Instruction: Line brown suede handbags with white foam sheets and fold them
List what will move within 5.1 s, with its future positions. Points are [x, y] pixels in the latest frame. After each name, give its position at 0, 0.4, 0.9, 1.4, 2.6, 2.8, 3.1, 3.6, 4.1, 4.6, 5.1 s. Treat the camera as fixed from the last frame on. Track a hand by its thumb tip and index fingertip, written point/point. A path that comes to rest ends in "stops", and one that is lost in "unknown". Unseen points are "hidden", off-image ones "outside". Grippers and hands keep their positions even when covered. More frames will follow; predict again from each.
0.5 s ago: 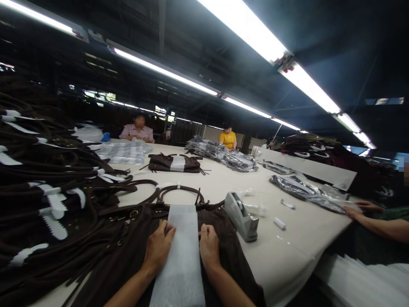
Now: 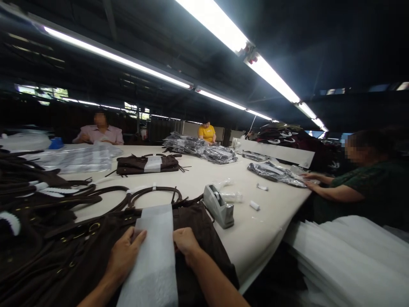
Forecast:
white foam sheet: [152, 254] [155, 257] [154, 258] [158, 252] [159, 247] [159, 254] [156, 263] [153, 256] [155, 257] [157, 258] [161, 243]
left hand: [146, 231]/[143, 237] [151, 227]/[149, 232] [146, 230]/[147, 231] [162, 239]/[163, 236] [162, 246]/[163, 235] [161, 248]/[163, 235] [161, 252]/[165, 234] [159, 254]/[164, 234] [159, 253]/[165, 234] [159, 250]/[163, 233] [160, 246]/[162, 231]
right hand: [167, 231]/[172, 242] [169, 247]/[165, 250] [172, 251]/[162, 244] unknown

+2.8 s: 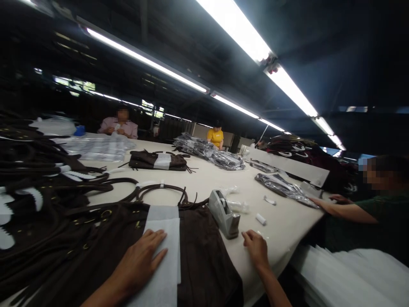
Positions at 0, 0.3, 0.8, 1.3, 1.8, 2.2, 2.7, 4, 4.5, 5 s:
white foam sheet: [161, 253] [157, 263] [156, 255] [158, 256] [159, 257] [164, 242] [163, 245] [155, 259] [155, 262] [164, 243]
left hand: [164, 248]/[167, 234] [164, 252]/[169, 234] [162, 254]/[169, 234] [162, 253]/[169, 234] [163, 250]/[167, 233] [164, 246]/[166, 231] [164, 246]/[166, 232] [159, 253]/[166, 235] [158, 251]/[159, 244] [162, 245]/[159, 244]
right hand: [242, 231]/[243, 242] [189, 216]/[189, 219] [171, 217]/[171, 218] [170, 219]/[180, 211] [194, 222]/[196, 214] [229, 208]/[231, 213] [238, 216]/[239, 223] [158, 212]/[160, 216] [178, 228]/[183, 227] [229, 208]/[232, 213]

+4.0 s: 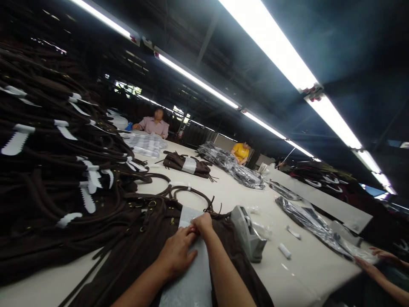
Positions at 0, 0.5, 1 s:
white foam sheet: [190, 258] [191, 260] [196, 244]
left hand: [195, 253]/[199, 237] [194, 251]/[194, 244] [195, 246]/[191, 244]
right hand: [189, 213]/[191, 217] [209, 233]/[213, 234] [255, 227]/[258, 233]

